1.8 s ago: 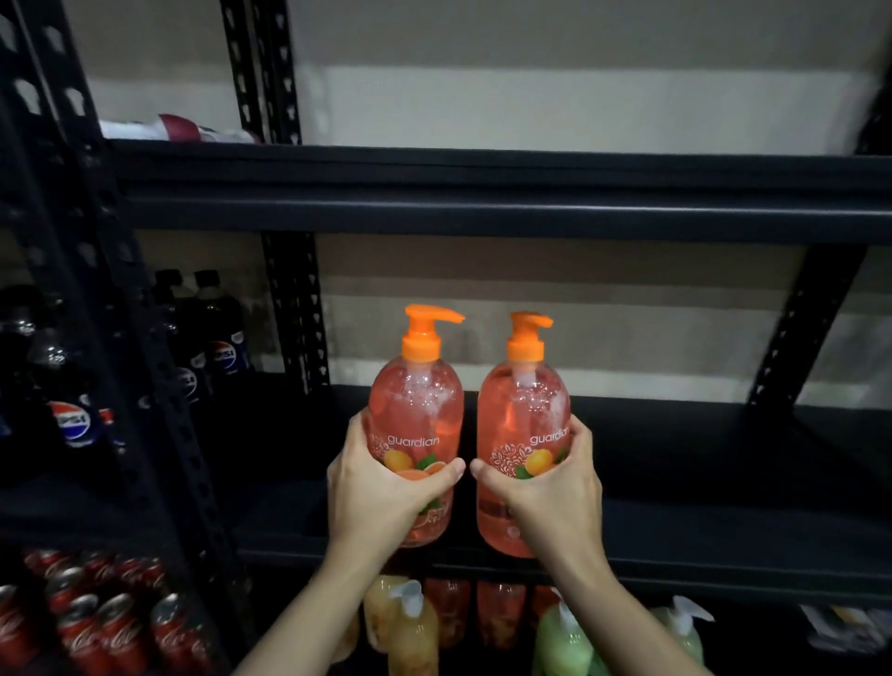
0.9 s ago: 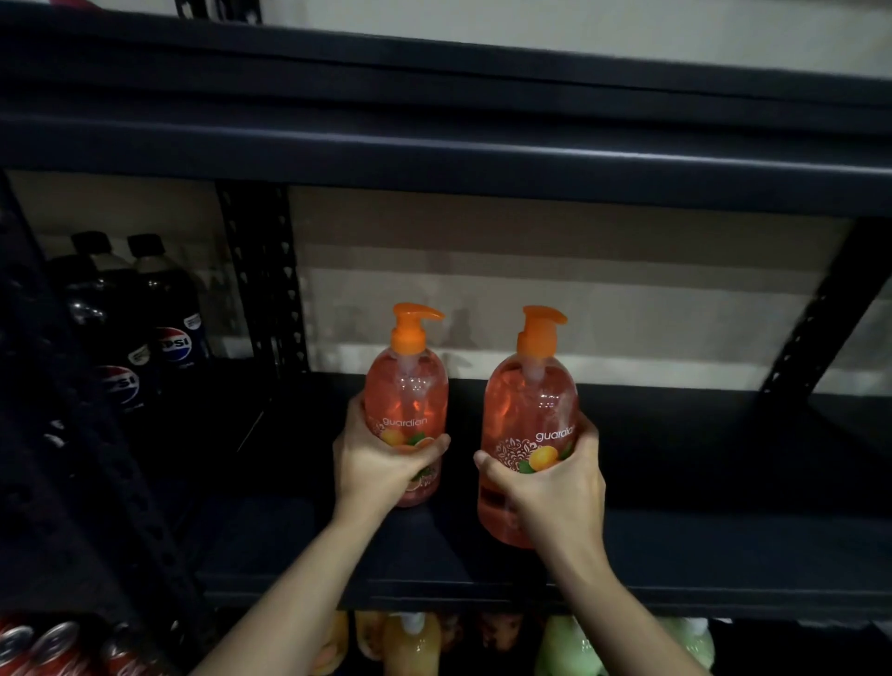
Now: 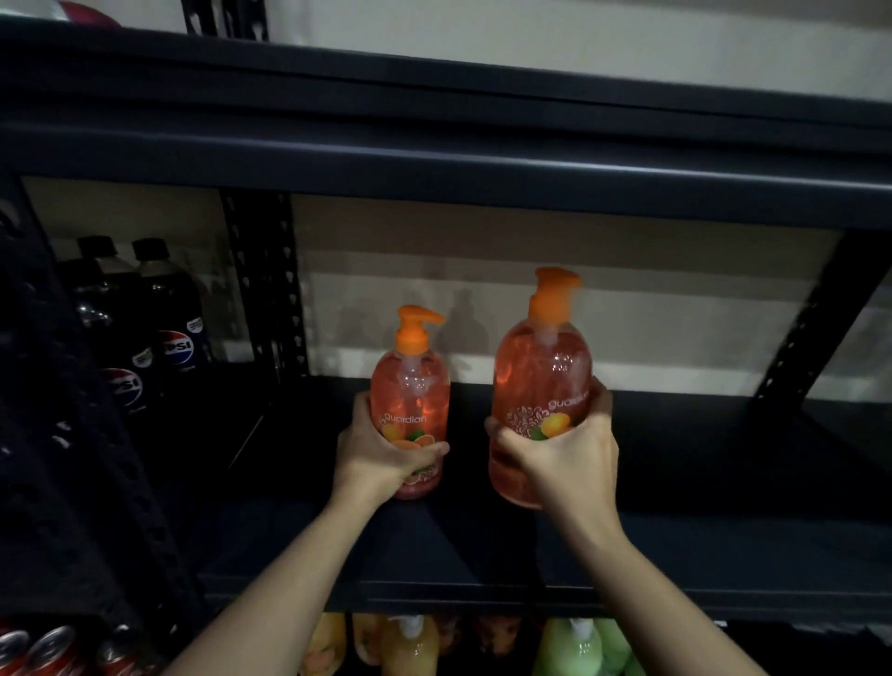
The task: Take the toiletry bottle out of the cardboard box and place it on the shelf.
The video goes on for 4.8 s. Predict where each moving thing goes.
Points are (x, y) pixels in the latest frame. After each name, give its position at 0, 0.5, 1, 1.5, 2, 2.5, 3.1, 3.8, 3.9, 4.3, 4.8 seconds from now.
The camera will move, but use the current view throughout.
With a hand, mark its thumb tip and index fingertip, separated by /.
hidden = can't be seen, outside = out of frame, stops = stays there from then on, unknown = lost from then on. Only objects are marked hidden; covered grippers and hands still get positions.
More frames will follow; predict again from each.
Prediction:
orange-red pump bottle: (410, 410) (411, 409) (413, 410) (413, 409) (416, 409) (418, 408) (428, 414) stops
orange-red pump bottle: (539, 399) (499, 407) (497, 414) (510, 410) (509, 410) (510, 411) (481, 408) stops
left hand: (451, 450)/(392, 397) (450, 450)/(393, 398) (454, 450)/(395, 396) (453, 449)/(395, 396) (458, 445)/(399, 396) (464, 445)/(400, 387) outside/(855, 643) outside outside outside outside
right hand: (485, 427)/(570, 373) (449, 430)/(521, 382) (449, 448)/(514, 388) (474, 450)/(526, 394) (466, 451)/(525, 396) (467, 459)/(527, 396) outside unknown

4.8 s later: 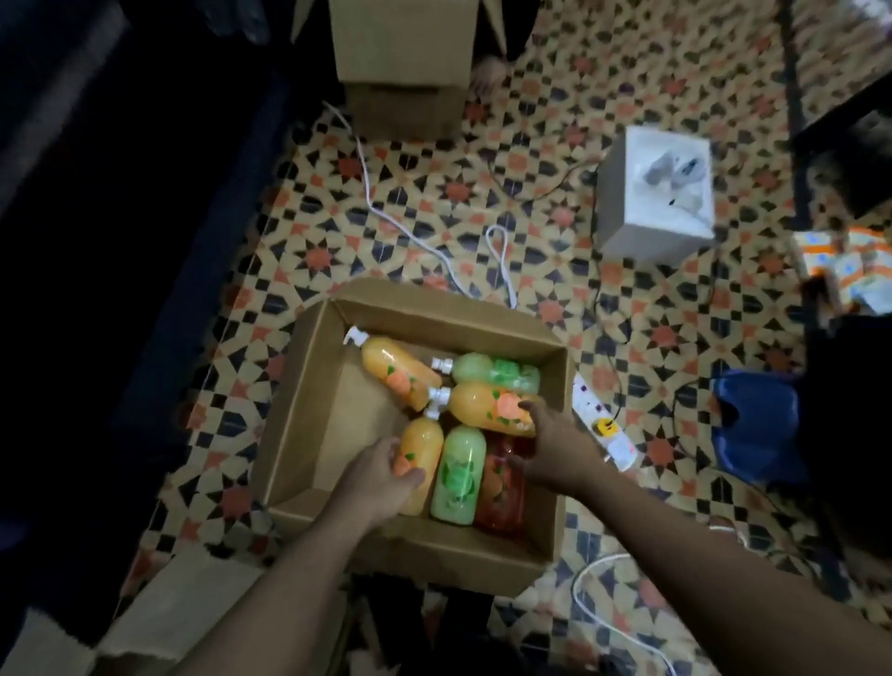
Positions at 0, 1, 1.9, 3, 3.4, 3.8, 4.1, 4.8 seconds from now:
yellow peach pump bottle: (488, 407) (483, 412) (483, 459) hidden hidden hidden hidden hidden
left hand: (427, 464)/(402, 440) (441, 472)/(398, 453) (435, 477)/(370, 454) unknown
right hand: (504, 452)/(522, 398) (497, 451)/(510, 399) (458, 510)/(511, 469) unknown

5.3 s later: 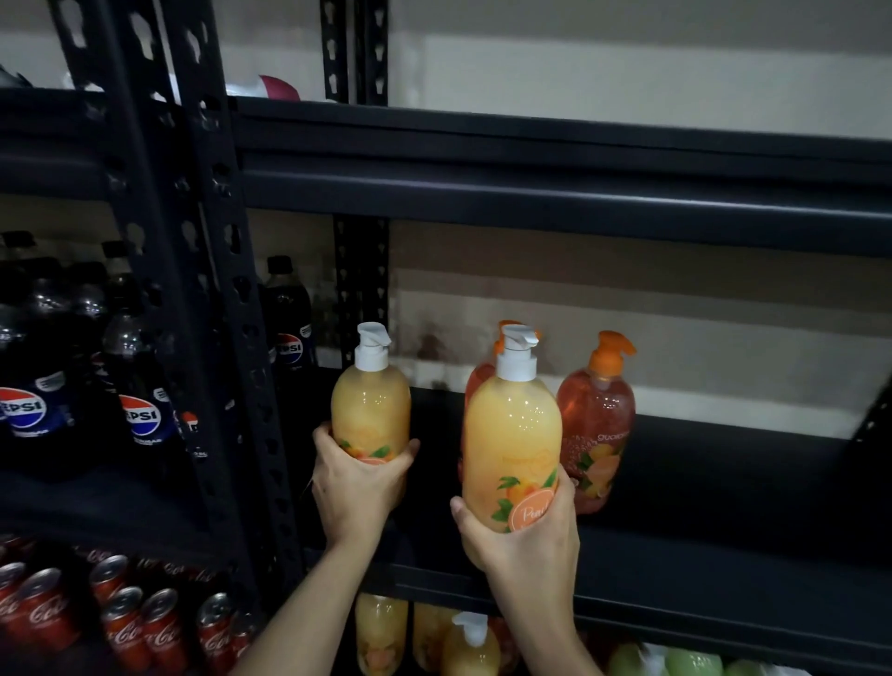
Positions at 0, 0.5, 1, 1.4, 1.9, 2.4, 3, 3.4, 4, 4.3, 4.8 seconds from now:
yellow peach pump bottle: (511, 449) (470, 415) (434, 441) stops
left hand: (420, 439)/(337, 426) (406, 456)/(319, 423) (398, 462)/(315, 429) (397, 462)/(310, 428) (391, 477)/(316, 433) (395, 475)/(320, 432) (395, 498)/(344, 466) (738, 543)/(733, 510) outside unknown
right hand: (448, 509)/(542, 451) (406, 475)/(502, 423) (379, 490)/(461, 452) (388, 501)/(466, 453) (388, 497)/(469, 458) (395, 495)/(471, 447) (453, 501)/(502, 457) (772, 574)/(771, 522) unknown

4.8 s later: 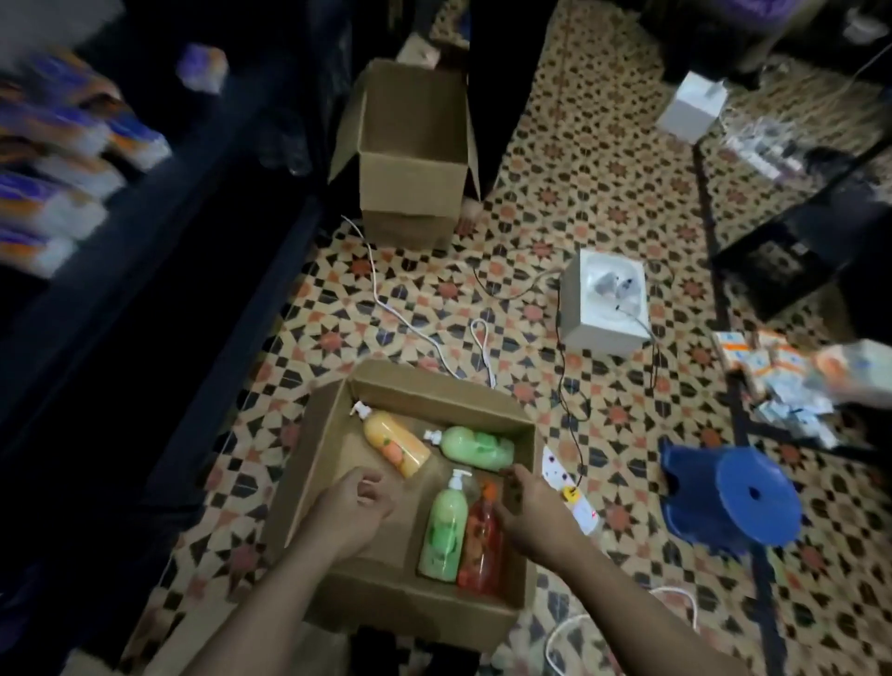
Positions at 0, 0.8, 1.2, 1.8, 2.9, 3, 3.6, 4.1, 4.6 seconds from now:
yellow peach pump bottle: (392, 439) (393, 440) (386, 470) (387, 510) (181, 595) outside hidden hidden hidden
orange-red pump bottle: (481, 542) (484, 536) (479, 534) (477, 534) (359, 564) (235, 638) hidden hidden hidden
left hand: (396, 496)/(385, 480) (419, 430)/(397, 447) (417, 479)/(369, 473) (407, 524)/(368, 503) (274, 630)/(112, 624) outside unknown
right hand: (491, 498)/(498, 470) (472, 524)/(506, 517) (463, 533)/(497, 521) (456, 537)/(496, 522) (306, 638)/(377, 492) outside/(281, 517) unknown

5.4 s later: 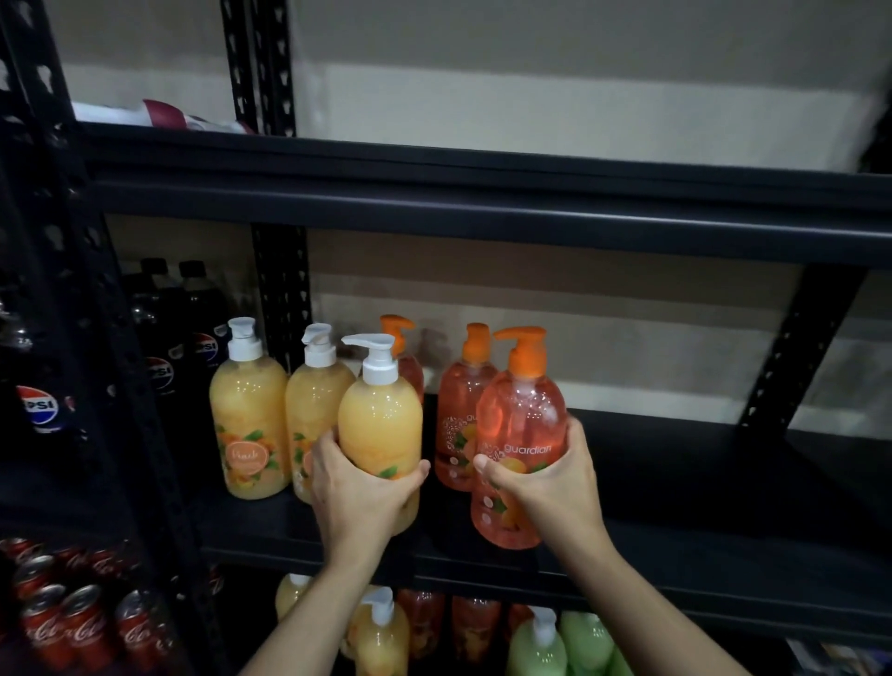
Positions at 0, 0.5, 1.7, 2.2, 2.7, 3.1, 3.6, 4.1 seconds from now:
yellow peach pump bottle: (379, 439) (385, 445) (391, 440) (390, 440) (391, 440) (391, 438) (410, 454) hidden
orange-red pump bottle: (519, 446) (537, 452) (538, 422) (536, 418) (536, 418) (537, 420) (561, 421) hidden
left hand: (430, 461)/(340, 426) (438, 464)/(347, 436) (434, 481)/(349, 442) (436, 483)/(349, 442) (437, 480)/(351, 442) (446, 485)/(351, 438) (590, 497)/(592, 480) outside
right hand: (472, 467)/(533, 411) (489, 471)/(549, 420) (503, 436)/(560, 400) (503, 442)/(525, 413) (501, 442)/(530, 415) (502, 443)/(552, 407) (645, 500)/(650, 472) outside

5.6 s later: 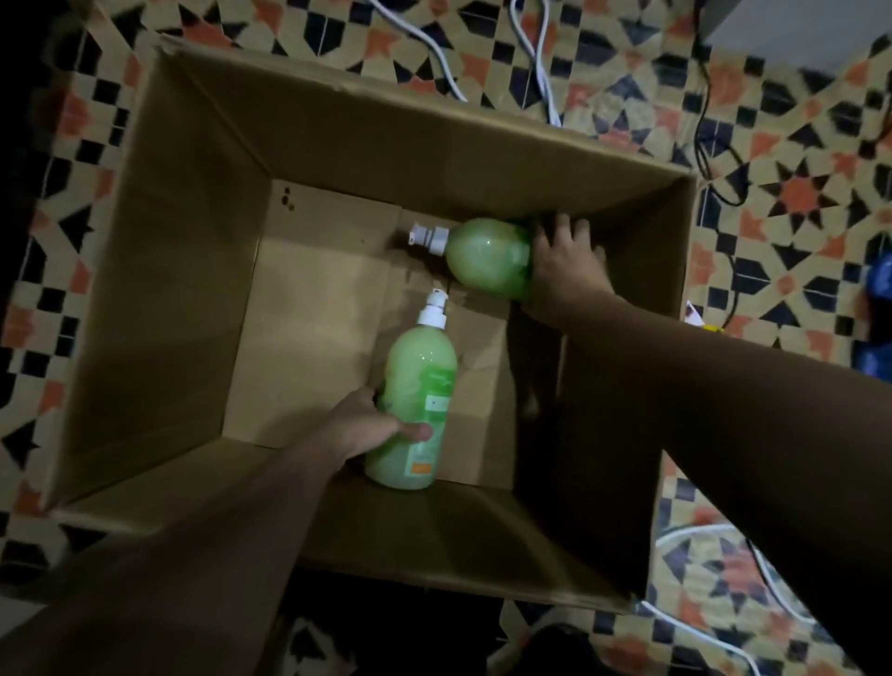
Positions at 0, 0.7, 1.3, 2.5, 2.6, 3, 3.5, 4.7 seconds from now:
green pump bottle: (414, 399) (386, 392) (387, 393) hidden hidden hidden hidden hidden
green pump bottle: (502, 259) (499, 369) (496, 379) hidden hidden hidden hidden hidden
left hand: (434, 436)/(413, 406) (421, 433)/(347, 392) (424, 438)/(369, 394) unknown
right hand: (526, 303)/(543, 228) (459, 399)/(528, 375) (452, 411)/(516, 392) unknown

